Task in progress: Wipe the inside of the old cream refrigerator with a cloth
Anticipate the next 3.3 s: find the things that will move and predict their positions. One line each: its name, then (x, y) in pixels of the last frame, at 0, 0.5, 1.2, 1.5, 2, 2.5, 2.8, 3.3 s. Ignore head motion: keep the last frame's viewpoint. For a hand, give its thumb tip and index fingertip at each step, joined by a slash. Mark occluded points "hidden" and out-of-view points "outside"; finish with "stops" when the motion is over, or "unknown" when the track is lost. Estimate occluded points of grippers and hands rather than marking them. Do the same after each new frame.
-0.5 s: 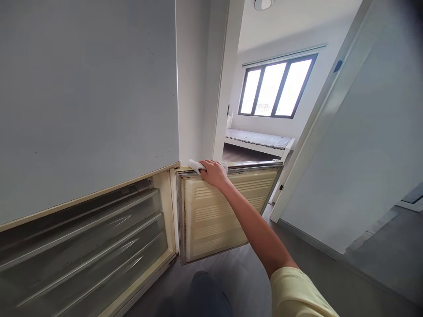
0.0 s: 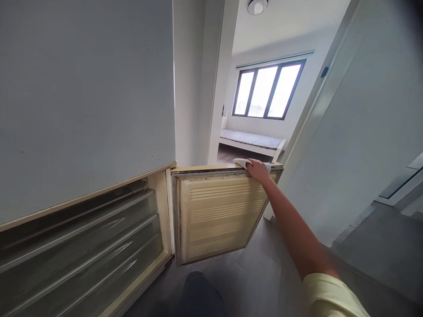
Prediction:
white cleaning cloth: (246, 164) (262, 166) (307, 162) (263, 176) (190, 182) (248, 180) (278, 176) (203, 184)
right hand: (248, 164)/(244, 166) (262, 165)/(258, 166) (307, 166)/(305, 159) (262, 185)/(269, 175) (189, 194)/(183, 188) (244, 186)/(245, 182) (270, 184)/(273, 179) (196, 194)/(199, 184)

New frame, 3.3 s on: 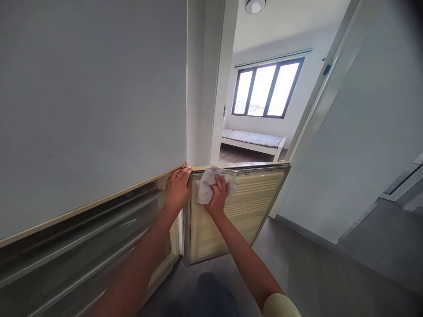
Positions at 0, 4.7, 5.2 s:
white cleaning cloth: (213, 183) (250, 237) (251, 217)
cream ribbed refrigerator door: (231, 211) (230, 196) (235, 201)
left hand: (184, 183)/(193, 169) (204, 172)/(202, 166) (203, 172)/(202, 167)
right hand: (207, 193)/(209, 184) (254, 231)/(252, 231) unknown

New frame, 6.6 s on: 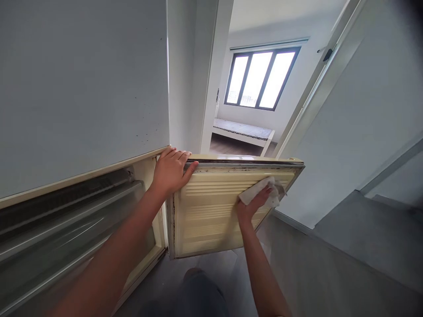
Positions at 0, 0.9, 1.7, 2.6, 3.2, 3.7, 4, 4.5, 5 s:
white cleaning cloth: (262, 191) hidden (210, 216) (206, 218) (248, 224) (240, 224) (189, 230) (208, 231) (258, 223)
cream ribbed refrigerator door: (225, 206) (230, 205) (232, 205) (232, 205) (232, 207) (232, 205) (232, 204) (236, 207) (231, 205)

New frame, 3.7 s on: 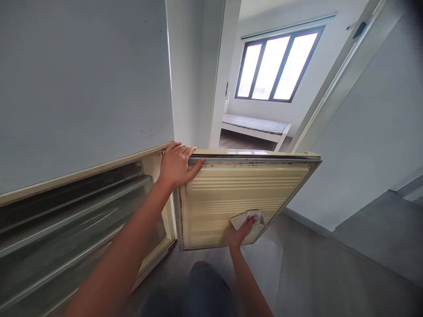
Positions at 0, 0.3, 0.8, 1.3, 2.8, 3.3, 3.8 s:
white cleaning cloth: (248, 221) (196, 224) (215, 226) (267, 221) (247, 229) (223, 233) hidden
right hand: (235, 223)/(250, 216) (189, 235)/(183, 223) (211, 239)/(203, 230) (253, 223)/(271, 220) (242, 234)/(241, 229) (217, 237)/(214, 234) unknown

